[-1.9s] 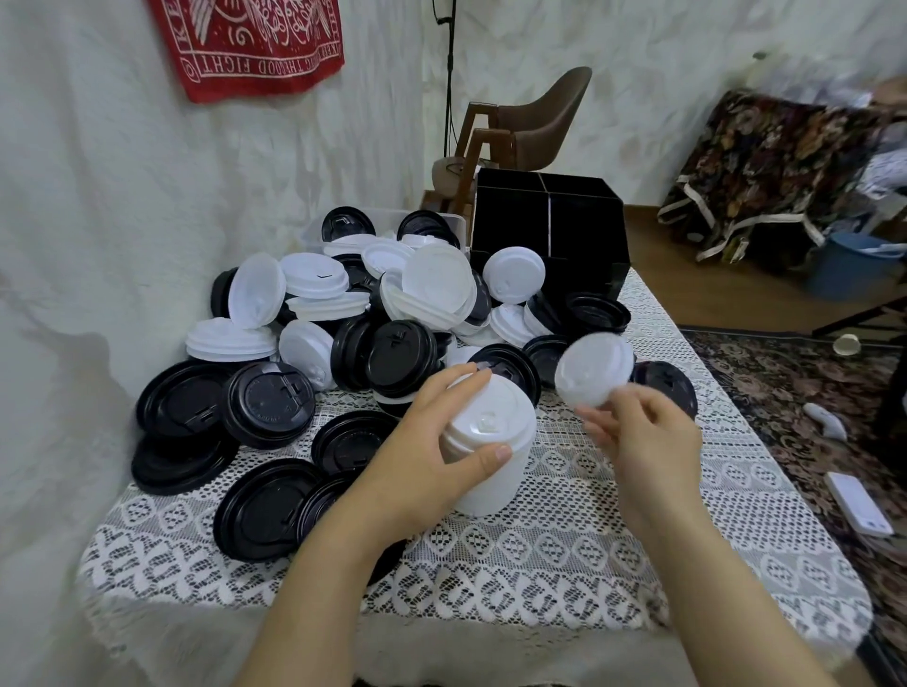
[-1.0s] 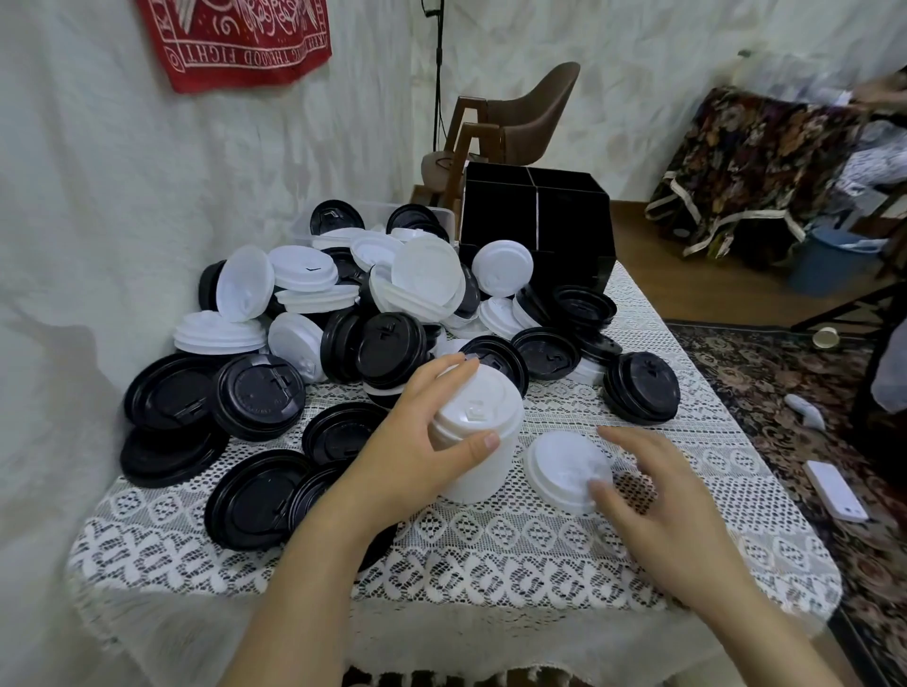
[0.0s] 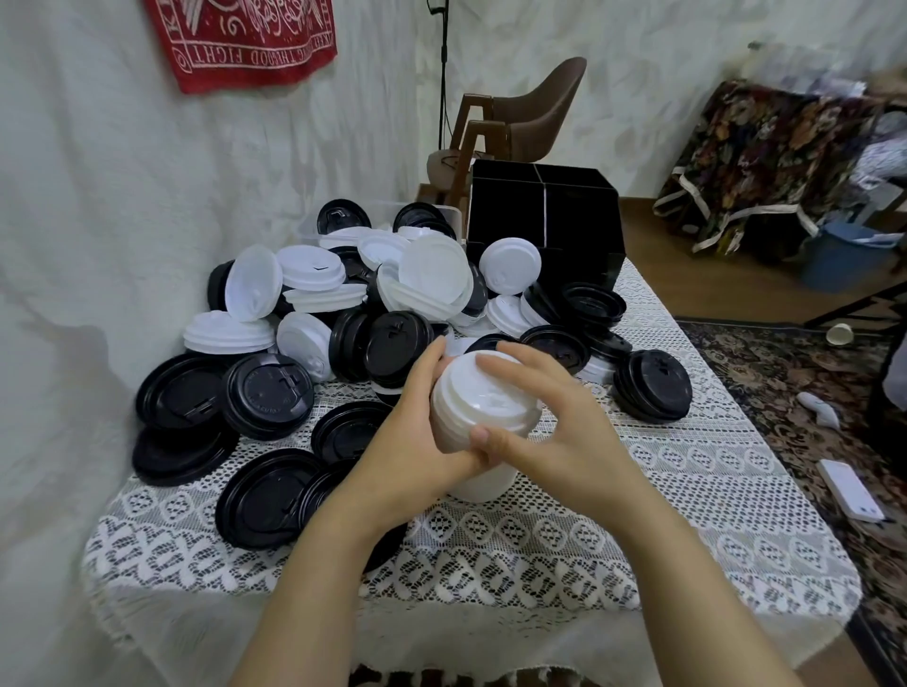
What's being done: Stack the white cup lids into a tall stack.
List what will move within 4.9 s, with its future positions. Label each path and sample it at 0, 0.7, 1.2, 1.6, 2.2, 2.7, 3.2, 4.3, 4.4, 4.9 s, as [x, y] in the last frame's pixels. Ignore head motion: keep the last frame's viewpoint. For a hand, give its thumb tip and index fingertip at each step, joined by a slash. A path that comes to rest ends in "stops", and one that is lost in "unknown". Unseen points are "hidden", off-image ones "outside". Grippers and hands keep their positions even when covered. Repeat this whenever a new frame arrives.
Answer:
white cup lid: [306, 344] [306, 344] [306, 344] [321, 334] [309, 298] [430, 333] [491, 382] [485, 389] [479, 389] [475, 390]
left hand: [519, 451]/[452, 331] [429, 400]/[432, 336] [344, 365]/[285, 293] [333, 376]/[306, 308] [324, 332]/[296, 254] [441, 376]/[422, 294] [493, 424]/[487, 346] [489, 423]/[480, 353] [482, 423]/[474, 354] [472, 427]/[471, 358]
right hand: [467, 435]/[470, 357] [457, 438]/[458, 370] [455, 438]/[461, 372] [462, 440]/[459, 372] [465, 441]/[460, 373] [458, 445]/[483, 354] [458, 455]/[506, 335] [494, 416]/[476, 363] [488, 416]/[471, 361] [540, 401]/[546, 366]

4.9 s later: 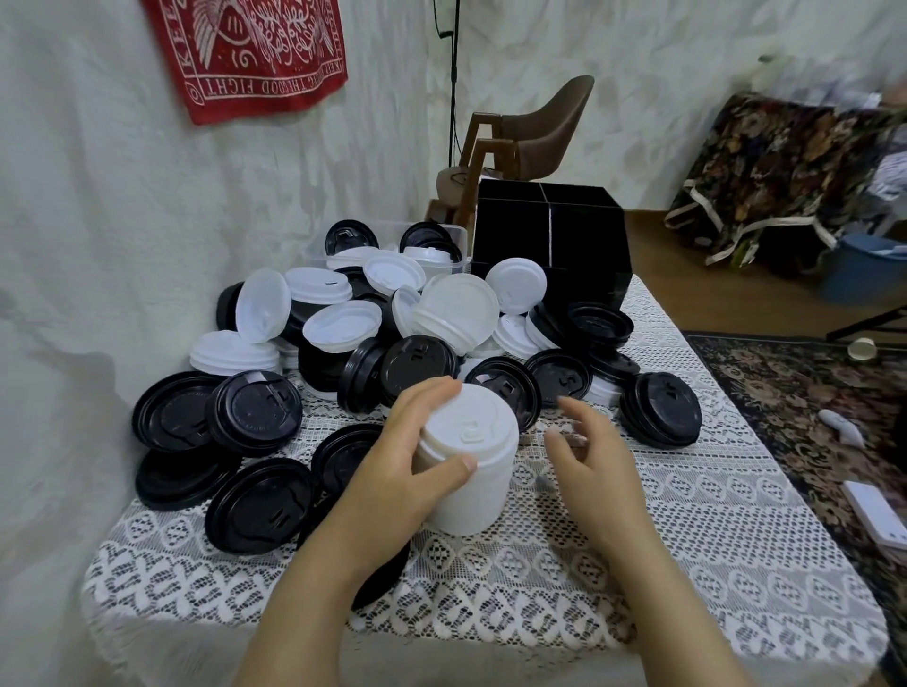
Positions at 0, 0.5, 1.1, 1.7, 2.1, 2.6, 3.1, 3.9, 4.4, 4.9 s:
white cup lid: [604, 392] [604, 392] hidden hidden hidden hidden [583, 404] [586, 437] [583, 450] [583, 433]
black cup lid: [615, 367] [615, 367] hidden hidden hidden hidden [597, 393] [594, 380] stops
left hand: [471, 457]/[470, 385] [473, 457]/[472, 382] [476, 452]/[475, 383] [477, 453]/[475, 381] [481, 452]/[475, 382] [483, 444]/[476, 385] [482, 444]/[476, 384] [480, 453]/[482, 384] [480, 452]/[480, 383] [491, 465]/[476, 381]
right hand: [544, 426]/[550, 389] [558, 418]/[559, 361] [588, 422]/[585, 379] [575, 390]/[581, 343] [578, 390]/[579, 353] [566, 388]/[576, 350] [580, 418]/[581, 368] [555, 449]/[595, 392] [553, 478]/[582, 405] [560, 461]/[580, 399]

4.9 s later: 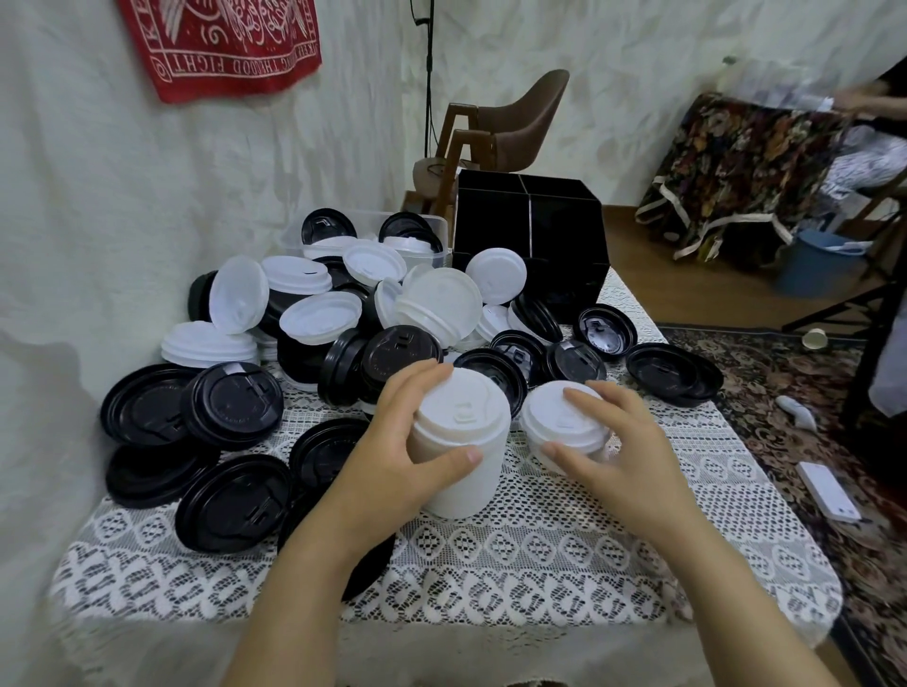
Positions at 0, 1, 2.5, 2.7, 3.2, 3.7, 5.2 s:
white cup lid: [565, 419] [465, 402] [473, 402] [473, 402] [473, 402] hidden hidden
white cup lid: hidden hidden [567, 438] [568, 441] [561, 371] [476, 396] [472, 401]
left hand: [479, 451]/[463, 369] [490, 459]/[440, 351] [496, 441]/[463, 355] [497, 440]/[463, 355] [499, 452]/[463, 357] [501, 455]/[450, 346] [415, 329]/[426, 289]
right hand: [543, 447]/[562, 387] [456, 430]/[457, 383] [543, 466]/[565, 395] [551, 472]/[559, 398] [540, 402]/[555, 341] [467, 443]/[459, 377] [469, 453]/[454, 394]

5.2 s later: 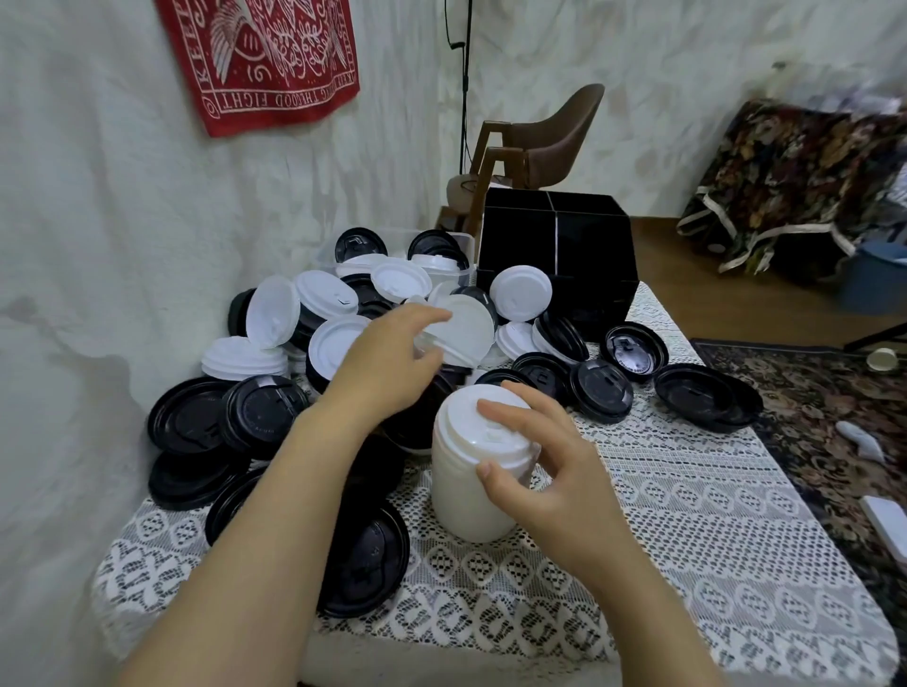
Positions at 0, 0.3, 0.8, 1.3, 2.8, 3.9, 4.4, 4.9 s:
white cup lid: [461, 327] [458, 326] [400, 326] [352, 338] [359, 355] [487, 419] stops
left hand: [435, 347]/[447, 308] [436, 339]/[446, 341] [396, 306]/[385, 296] [388, 368]/[338, 292] [378, 397]/[357, 314] [508, 470]/[491, 382] [496, 468]/[480, 396] [498, 473]/[485, 398]
right hand: [479, 474]/[467, 414] [478, 475]/[469, 416] [480, 474]/[466, 415] [478, 474]/[467, 413] [475, 473]/[464, 417] [491, 451]/[491, 385] [491, 461]/[481, 398] [510, 442]/[489, 396]

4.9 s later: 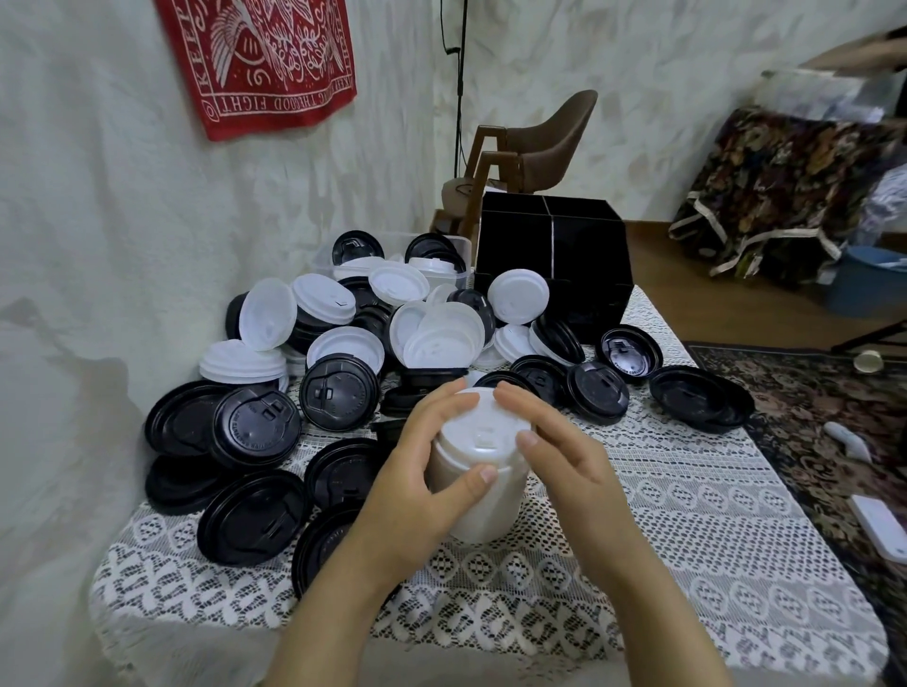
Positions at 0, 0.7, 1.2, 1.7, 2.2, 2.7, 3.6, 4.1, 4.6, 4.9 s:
white cup lid: [444, 337] [446, 338] [460, 329] [601, 460] [596, 480] [596, 429] [480, 419] stops
left hand: [499, 473]/[485, 399] [496, 471]/[484, 396] [492, 473]/[485, 396] [498, 471]/[486, 401] [495, 475]/[488, 400] [508, 489]/[480, 389] [512, 489]/[460, 378] [472, 463]/[467, 386] [365, 358]/[391, 333] [365, 373]/[375, 372]
right hand: [511, 443]/[489, 398] [478, 333]/[462, 319] [482, 337]/[480, 341] [621, 449]/[593, 429] [607, 470]/[602, 427] [575, 471]/[589, 388] [460, 477]/[458, 402] [472, 474]/[488, 393] stops

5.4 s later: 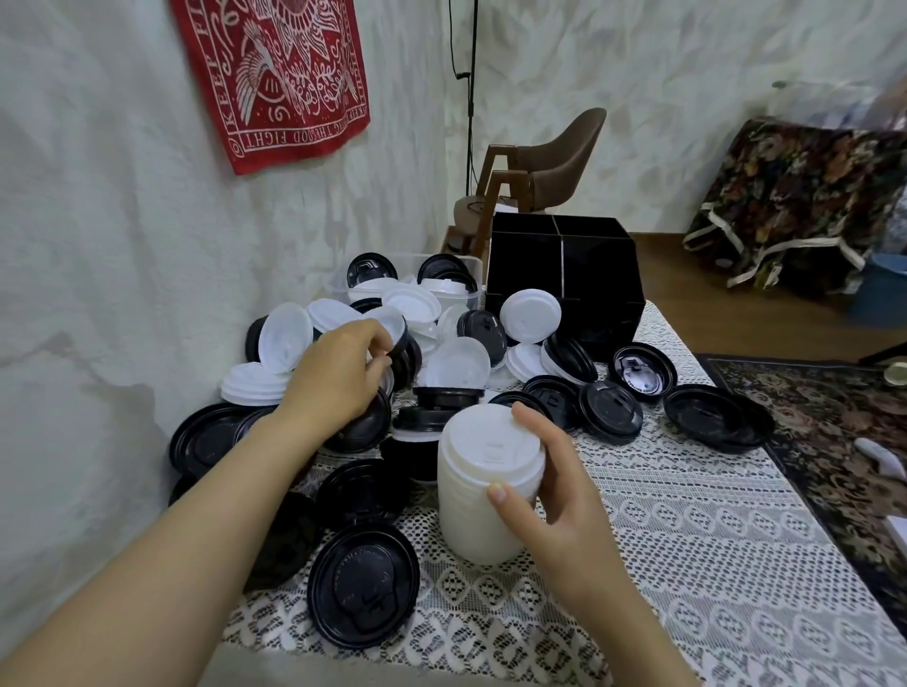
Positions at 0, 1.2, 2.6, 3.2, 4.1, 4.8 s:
white cup lid: [383, 330] [413, 387] [409, 395] [493, 437] stops
left hand: [384, 352]/[386, 344] [407, 420]/[377, 365] [443, 436]/[407, 348] [508, 488]/[505, 393] [514, 480]/[505, 413] [509, 479]/[508, 411]
right hand: [485, 500]/[503, 417] [483, 495]/[501, 417] [487, 500]/[510, 410] [488, 497]/[506, 406] [516, 479]/[516, 413] [469, 372]/[474, 382]

